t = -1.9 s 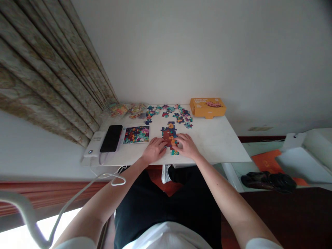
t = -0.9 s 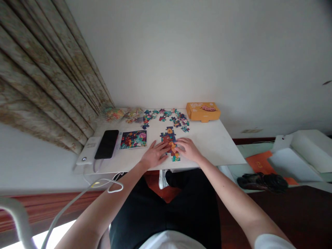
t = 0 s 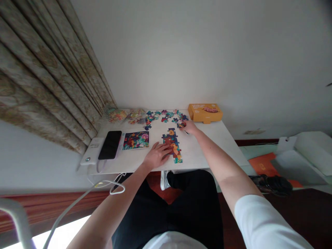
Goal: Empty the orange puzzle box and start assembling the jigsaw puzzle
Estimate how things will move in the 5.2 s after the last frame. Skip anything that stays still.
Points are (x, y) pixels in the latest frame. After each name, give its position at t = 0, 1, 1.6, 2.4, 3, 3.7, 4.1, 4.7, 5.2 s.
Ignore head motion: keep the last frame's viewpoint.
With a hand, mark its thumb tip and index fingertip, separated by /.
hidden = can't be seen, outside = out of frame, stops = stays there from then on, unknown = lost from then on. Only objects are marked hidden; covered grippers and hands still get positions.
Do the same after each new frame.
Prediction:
navy and orange puzzle piece: (182, 125) (184, 139) (178, 137) (178, 139) (183, 135) stops
teal puzzle piece with pale blue flower: (192, 132) (192, 132) (192, 132) (192, 132) (194, 131) (194, 138) (183, 152) (176, 158) (177, 156)
left hand: (168, 155)/(172, 152) (173, 150)/(174, 142) (171, 151)/(172, 143) (171, 151)/(172, 143) (167, 146)/(169, 144) (173, 149)/(176, 143) (173, 152)/(174, 139) (170, 162)/(172, 157) (170, 161)/(173, 155)
right hand: (179, 129)/(180, 125) (183, 136)/(186, 139) (177, 136)/(177, 134) (175, 143)/(173, 140) (189, 133)/(194, 131) (190, 136)/(192, 133) (177, 147)/(176, 144) stops

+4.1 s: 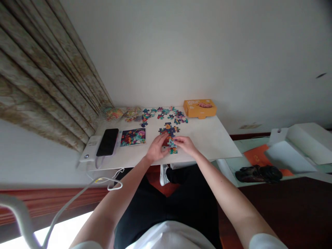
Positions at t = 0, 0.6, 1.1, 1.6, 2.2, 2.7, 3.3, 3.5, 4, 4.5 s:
teal puzzle piece with pale blue flower: (172, 142) (166, 150) (166, 150) hidden hidden hidden hidden hidden hidden hidden
left hand: (169, 146)/(169, 134) (166, 156)/(168, 151) (166, 155)/(169, 149) (165, 156)/(170, 152) (164, 156)/(171, 151) (166, 157)/(171, 151) (169, 156)/(172, 153) (169, 150)/(171, 143) (166, 147)/(169, 142) (165, 147)/(168, 143)
right hand: (172, 142)/(171, 139) (172, 142)/(171, 139) (171, 143)/(169, 140) (172, 143)/(170, 140) (172, 143)/(170, 140) (172, 143)/(170, 140) (173, 144)/(171, 140) (173, 144)/(171, 140) (151, 121)/(150, 117) (146, 118)/(146, 113)

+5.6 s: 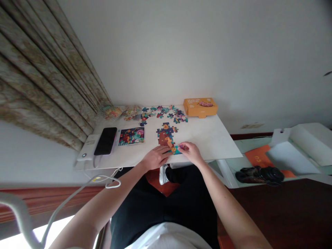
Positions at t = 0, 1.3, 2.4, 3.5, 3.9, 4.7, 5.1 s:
left hand: (168, 158)/(173, 155) (170, 158)/(177, 154) (168, 159)/(175, 156) (142, 120)/(142, 121) (132, 115)/(135, 109) (130, 116)/(130, 113) (146, 121)/(143, 121)
right hand: (178, 148)/(179, 146) (178, 148)/(178, 147) (179, 154)/(177, 150) (181, 140)/(180, 143) (180, 140)/(180, 143) (173, 148)/(174, 140) (172, 152)/(171, 144)

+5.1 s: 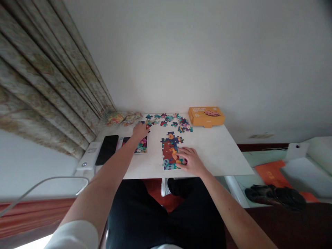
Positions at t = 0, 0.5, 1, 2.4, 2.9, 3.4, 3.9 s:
navy puzzle piece with red flower: (148, 124) (150, 124) (145, 118) (159, 156) (160, 155) (161, 154) hidden
left hand: (149, 129)/(146, 128) (152, 129)/(146, 124) (152, 121)/(150, 117) (159, 159)/(159, 154) (161, 160)/(162, 155) (162, 159)/(164, 152) (164, 163)/(168, 156)
right hand: (176, 164)/(175, 155) (177, 158)/(178, 153) (178, 156)/(179, 151) (170, 150)/(169, 143) stops

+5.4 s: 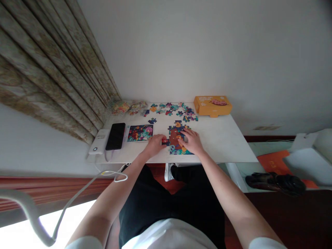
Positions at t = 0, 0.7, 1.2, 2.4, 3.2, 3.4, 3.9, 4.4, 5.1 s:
navy puzzle piece with red flower: (165, 142) (162, 141) (162, 141) (169, 136) stops
left hand: (164, 145)/(166, 140) (165, 140)/(161, 137) (161, 143)/(162, 136) (169, 137)/(172, 134) (168, 140)/(171, 133) (167, 139)/(171, 136) (168, 137)/(171, 134) (148, 117)/(144, 113) unknown
right hand: (179, 138)/(180, 132) (178, 139)/(179, 133) (178, 139)/(180, 133) (181, 140)/(182, 133) (180, 140)/(181, 133) (179, 140)/(180, 133) (179, 140)/(180, 134) (180, 140)/(180, 134) (187, 134)/(186, 132)

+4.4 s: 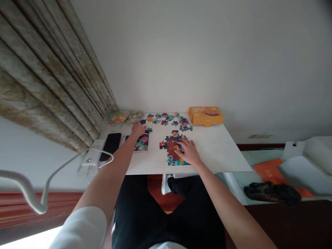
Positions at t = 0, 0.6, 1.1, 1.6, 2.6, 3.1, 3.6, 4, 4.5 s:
purple and red puzzle piece: hidden hidden (138, 124) (157, 151) (160, 152) (162, 152) (161, 151) (161, 135) (163, 138)
red and blue puzzle piece: (165, 122) (165, 122) (165, 122) (168, 129) (177, 145) stops
right hand: (175, 149)/(176, 144) (182, 143)/(182, 141) (182, 142)/(182, 142) unknown

